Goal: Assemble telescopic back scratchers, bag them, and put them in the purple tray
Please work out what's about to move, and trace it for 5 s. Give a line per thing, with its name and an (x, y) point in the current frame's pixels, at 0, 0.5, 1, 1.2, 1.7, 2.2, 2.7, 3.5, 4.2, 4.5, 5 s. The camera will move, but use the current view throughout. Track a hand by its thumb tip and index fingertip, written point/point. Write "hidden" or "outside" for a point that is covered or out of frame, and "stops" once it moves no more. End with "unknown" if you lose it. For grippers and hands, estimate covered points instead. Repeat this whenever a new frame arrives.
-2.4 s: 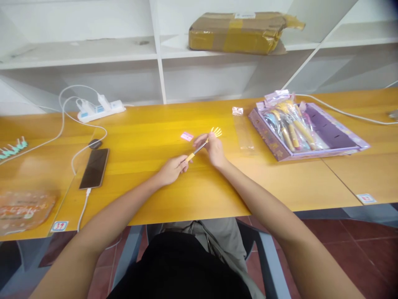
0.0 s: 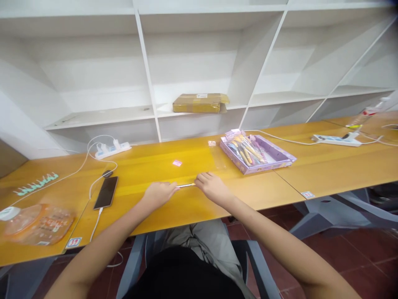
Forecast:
yellow telescopic back scratcher: (184, 186) (193, 191) (195, 193) (192, 191) (183, 200) (181, 201) (186, 191) (194, 201) (179, 201) (180, 202) (178, 198)
left hand: (176, 189)/(170, 191) (138, 200)/(133, 202) (139, 200)/(135, 203) (155, 199)/(152, 201) (176, 205)/(173, 206) (174, 204)/(173, 205) (142, 195)/(141, 198) (130, 203)/(131, 206) (167, 203)/(169, 206) (168, 203)/(170, 206) (163, 198)/(164, 202)
right hand: (197, 183)/(199, 184) (255, 185)/(251, 184) (259, 190)/(253, 189) (232, 188)/(228, 188) (193, 198)/(194, 199) (193, 198)/(195, 202) (233, 187)/(228, 188) (253, 196)/(252, 196) (189, 199)/(192, 202) (189, 198)/(191, 202) (191, 194)/(194, 197)

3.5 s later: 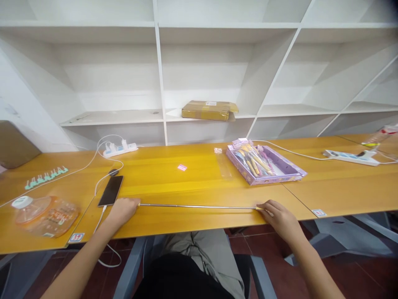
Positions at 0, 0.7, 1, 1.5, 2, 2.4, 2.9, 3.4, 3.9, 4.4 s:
yellow telescopic back scratcher: (197, 207) (183, 206) (183, 206) (182, 202) (195, 194) (196, 195) (180, 189) (185, 174) (182, 172) hidden
clear plastic bag: (222, 164) (222, 164) (222, 164) (222, 164) (222, 164) (222, 164) (222, 164) (222, 164) (224, 162) (187, 161)
left hand: (133, 203)/(134, 206) (170, 206)/(172, 210) (171, 206)/(172, 210) (166, 201)/(167, 205) (130, 194)/(130, 198) (133, 194)/(133, 198) (168, 190)/(167, 195) (183, 180)/(180, 184) (179, 177)/(180, 179) unknown
right hand: (260, 208)/(258, 208) (193, 204)/(195, 208) (193, 204)/(195, 208) (195, 200)/(198, 203) (263, 194)/(263, 196) (263, 194)/(262, 194) (198, 185)/(199, 188) (207, 164)/(207, 161) (222, 170)/(227, 166) (192, 169)/(195, 170)

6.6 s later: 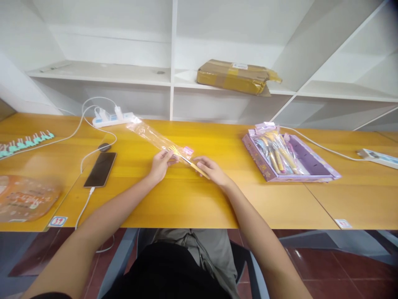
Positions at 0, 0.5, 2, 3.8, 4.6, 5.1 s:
yellow telescopic back scratcher: (189, 163) (182, 155) (172, 154) (182, 188) (184, 213) (185, 217)
clear plastic bag: (154, 139) (155, 143) (169, 152) (184, 191) (187, 215) (188, 218)
small pink label card: (188, 151) (188, 151) (188, 151) (188, 151) (195, 160) (198, 162)
left hand: (174, 151)/(172, 155) (168, 146)/(167, 150) (188, 165)/(185, 167) (176, 152)/(173, 156) (190, 169)/(184, 165) (189, 167)/(184, 167)
right hand: (196, 164)/(193, 163) (201, 167)/(199, 162) (193, 171)/(194, 171) (194, 197)/(190, 199) (197, 162)/(197, 157) (199, 164)/(200, 163)

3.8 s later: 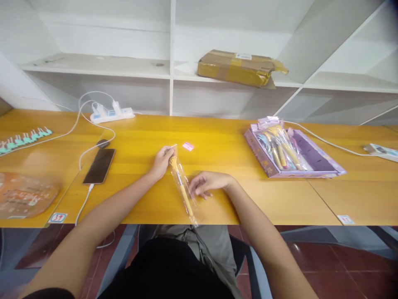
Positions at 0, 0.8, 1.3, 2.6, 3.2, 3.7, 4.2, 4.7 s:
yellow telescopic back scratcher: (182, 184) (183, 210) (184, 213) stops
clear plastic bag: (183, 188) (186, 211) (187, 215) stops
small pink label card: (188, 146) (195, 156) (198, 158) (191, 158) (191, 158) (189, 161) (189, 163) (189, 164)
left hand: (175, 148)/(173, 152) (189, 166)/(184, 161) (189, 164)/(183, 163) (189, 169)/(188, 162) (188, 170)/(189, 161) (190, 168)/(188, 161) (189, 168)/(187, 162) (188, 168)/(189, 156)
right hand: (193, 194)/(190, 195) (197, 158)/(197, 153) (199, 160)/(200, 159) (192, 160)/(196, 148) (192, 160)/(197, 151) (191, 162)/(195, 150) (191, 164)/(191, 150) (193, 160)/(194, 150)

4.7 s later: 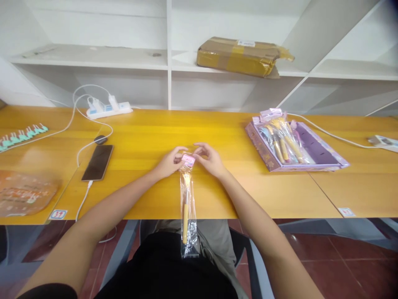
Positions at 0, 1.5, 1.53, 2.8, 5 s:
yellow telescopic back scratcher: (186, 208) (186, 205) (186, 205) (186, 206) (281, 137)
clear plastic bag: (188, 209) (189, 208) (189, 208) (188, 211) (281, 138)
small pink label card: (188, 159) (189, 164) (188, 164) (190, 163) (279, 113)
left hand: (188, 163)/(188, 151) (185, 165)/(187, 158) (186, 165)/(188, 158) (187, 165)/(187, 159) (181, 149)/(181, 149)
right hand: (192, 155)/(193, 145) (192, 162)/(190, 154) (192, 162)/(190, 154) (187, 166)/(186, 158) (270, 145)/(304, 131)

